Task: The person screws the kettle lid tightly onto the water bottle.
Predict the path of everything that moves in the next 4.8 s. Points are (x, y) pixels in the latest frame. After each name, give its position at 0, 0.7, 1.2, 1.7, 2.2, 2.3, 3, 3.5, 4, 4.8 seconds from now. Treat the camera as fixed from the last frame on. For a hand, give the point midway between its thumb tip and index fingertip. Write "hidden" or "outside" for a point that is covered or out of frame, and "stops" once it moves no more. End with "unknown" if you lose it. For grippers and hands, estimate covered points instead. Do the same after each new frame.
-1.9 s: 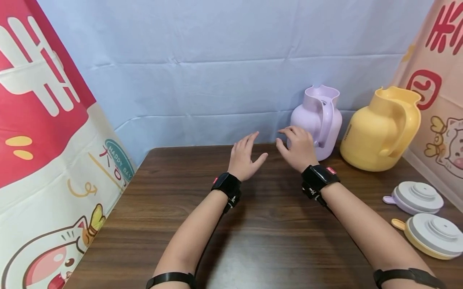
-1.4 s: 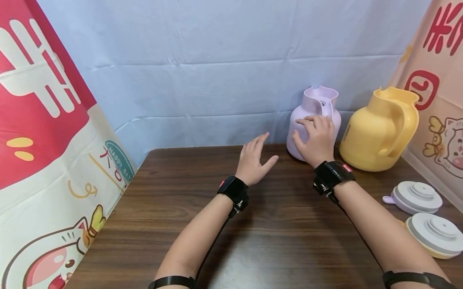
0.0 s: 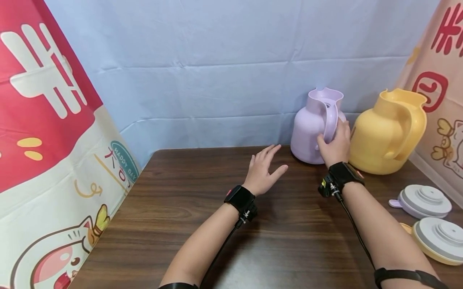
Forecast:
purple thermos kettle: (316, 129) (315, 130) (313, 135) (307, 145) (298, 158) (296, 161) (280, 175) (270, 182) (263, 189) (258, 201)
right hand: (334, 125) (333, 135) (334, 142) (336, 153) (330, 165) (329, 165) (318, 177) (309, 178) (304, 185) (301, 189)

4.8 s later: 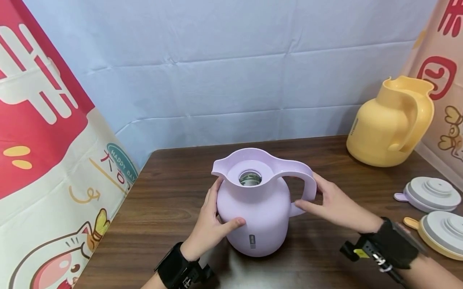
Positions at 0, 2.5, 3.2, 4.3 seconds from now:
purple and white kettle lid: (431, 195) hidden (400, 166) (342, 132)

